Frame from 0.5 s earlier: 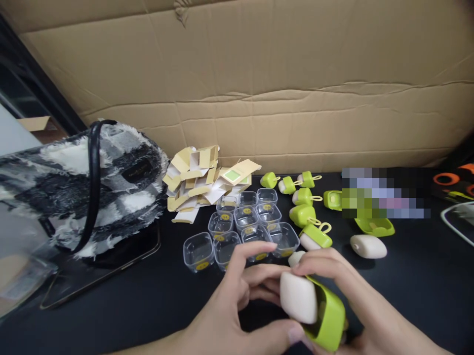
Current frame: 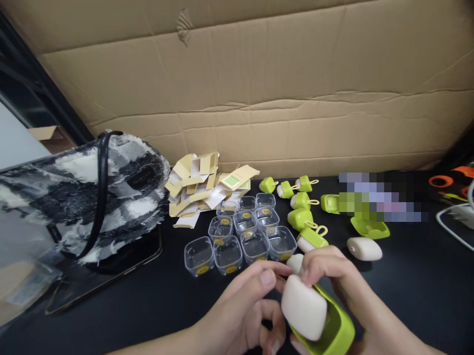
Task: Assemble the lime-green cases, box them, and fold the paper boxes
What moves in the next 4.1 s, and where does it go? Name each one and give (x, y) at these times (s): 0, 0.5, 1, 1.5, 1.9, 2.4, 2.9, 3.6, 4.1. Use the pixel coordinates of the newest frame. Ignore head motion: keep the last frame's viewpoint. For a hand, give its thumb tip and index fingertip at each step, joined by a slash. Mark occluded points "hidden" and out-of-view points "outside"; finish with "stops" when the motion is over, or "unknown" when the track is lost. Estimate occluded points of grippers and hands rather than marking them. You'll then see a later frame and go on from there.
pinkish-white roller: (304, 308) (294, 309) (269, 297) (263, 302) (266, 306) (271, 310) (272, 308) (273, 291) (274, 290)
lime-green case shell with loop: (334, 328) (319, 325) (286, 312) (262, 278) (268, 282) (272, 285) (271, 283) (266, 271) (267, 271)
left hand: (271, 266)/(291, 275) (280, 280)/(297, 313) (262, 273)/(279, 292) (292, 334)/(273, 282) (288, 329)/(274, 287) (298, 333)/(281, 291) (302, 338)/(280, 290) (287, 308)/(280, 276) (288, 301)/(281, 279)
right hand: (308, 323)/(307, 287) (292, 329)/(295, 287) (284, 318)/(270, 292) (290, 314)/(273, 296) (292, 310)/(289, 318) (290, 328)/(290, 325) (281, 317)/(296, 323) (296, 291)/(288, 285) (296, 289)/(301, 313)

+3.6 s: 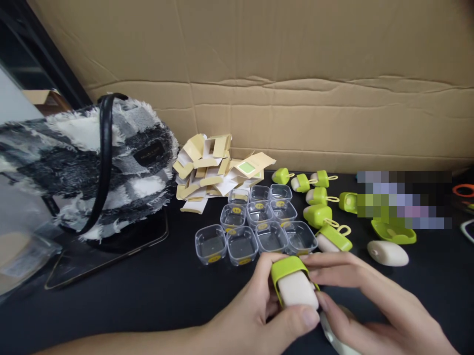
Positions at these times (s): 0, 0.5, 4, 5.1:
pinkish-white roller: (298, 292) (297, 290) (344, 186) (344, 186)
lime-green case shell with loop: (289, 269) (288, 268) (354, 185) (354, 185)
cream-white roller: (337, 337) (337, 337) (328, 309) (328, 316)
lime-green case shell with loop: (350, 203) (350, 203) (350, 203) (366, 216)
left hand: (330, 319)/(306, 276) (321, 307)/(302, 278) (333, 329)/(335, 289) outside/(340, 311)
right hand: (321, 294)/(316, 287) (321, 291)/(333, 320) (394, 210)/(379, 204) (356, 219)/(360, 211)

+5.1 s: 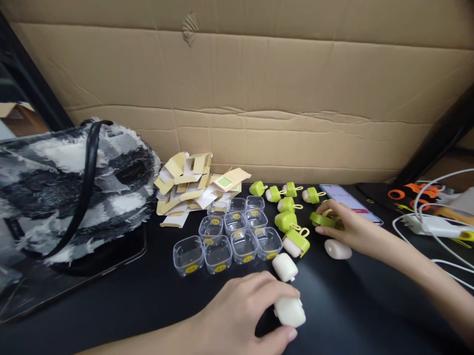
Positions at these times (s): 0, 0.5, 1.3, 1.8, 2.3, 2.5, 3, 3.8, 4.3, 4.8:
cream-white roller: (290, 310) (289, 291) (286, 285) (291, 291) (300, 301) (312, 300) (285, 298) (274, 302) (282, 314) (275, 293)
lime-green case shell with loop: (323, 221) (328, 238) (314, 301) (316, 304) (327, 317) (335, 319) (279, 275) (270, 281) (275, 290) (269, 275)
left hand: (293, 342)/(299, 303) (294, 310)/(277, 277) (294, 297)/(273, 280) (295, 307)/(281, 283) (302, 317)/(280, 277) (291, 291)/(284, 275) (286, 287)/(286, 285) (306, 323)/(282, 289) (307, 347)/(282, 296) (302, 311)/(278, 289)
right hand: (314, 224)/(318, 217) (317, 257)/(328, 220) (294, 313)/(284, 267) (296, 311)/(282, 263) (296, 317)/(292, 282) (295, 310)/(305, 281) (297, 319)/(293, 288) (297, 315)/(300, 320) (298, 321)/(302, 330) (288, 320)/(288, 293)

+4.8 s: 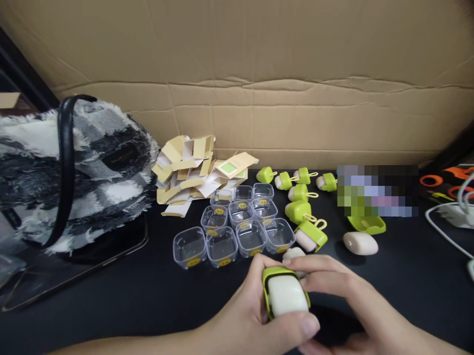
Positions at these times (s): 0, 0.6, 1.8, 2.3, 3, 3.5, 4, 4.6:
cream-white roller: (287, 297) (328, 193) (316, 201) stops
lime-green case shell with loop: (280, 274) (340, 192) (325, 200) stops
white roller: (294, 255) (294, 255) (304, 285) (299, 288) (293, 290) (301, 300) (318, 303) (306, 300)
lime-green case shell with loop: (367, 223) (367, 223) (389, 191) (358, 257) (323, 302) (331, 318) (351, 328) (331, 317)
left hand: (325, 328)/(290, 289) outside/(302, 343) (293, 298)/(312, 271) (316, 331)/(302, 267) (303, 300)/(276, 277) (311, 318)/(283, 288) (299, 291)/(286, 275) (304, 292)/(314, 290)
right hand: (302, 324)/(303, 300) (330, 195)/(325, 188) (378, 202)/(386, 185) (322, 253)/(327, 212) (311, 308)/(306, 277) (313, 314)/(289, 268) (313, 317)/(309, 282) (302, 331)/(303, 282)

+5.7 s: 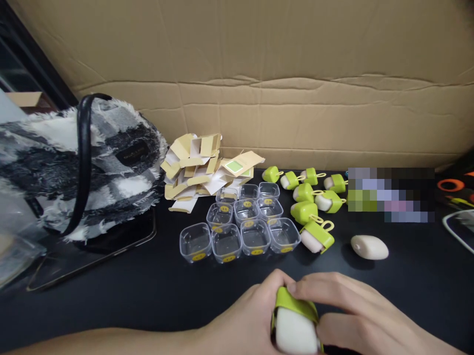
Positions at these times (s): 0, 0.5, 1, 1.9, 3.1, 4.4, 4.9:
white roller: (296, 332) (297, 338) (301, 335) (298, 302) (297, 303) (418, 193) (401, 190)
lime-green case shell with loop: (295, 303) (292, 306) (295, 302) (287, 279) (287, 281) (435, 211) (411, 205)
left hand: outside/(297, 309) outside/(301, 309) outside/(302, 309) (324, 300)/(299, 294) (317, 283)/(302, 292) unknown

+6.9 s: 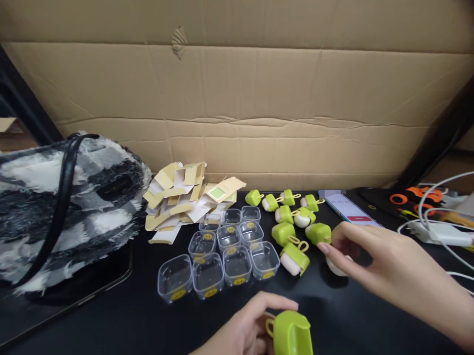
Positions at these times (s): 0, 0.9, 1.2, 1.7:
pinkish-white roller: (338, 264) (321, 292) (301, 325) (298, 330)
lime-green case shell with loop: (292, 333) (285, 323) (274, 322) (275, 324)
left hand: outside/(295, 308) (279, 306)/(289, 298) (273, 297)/(288, 302) (271, 293)/(294, 309)
right hand: (325, 248)/(342, 260) (315, 311)/(310, 268) outside/(289, 312) outside/(288, 319)

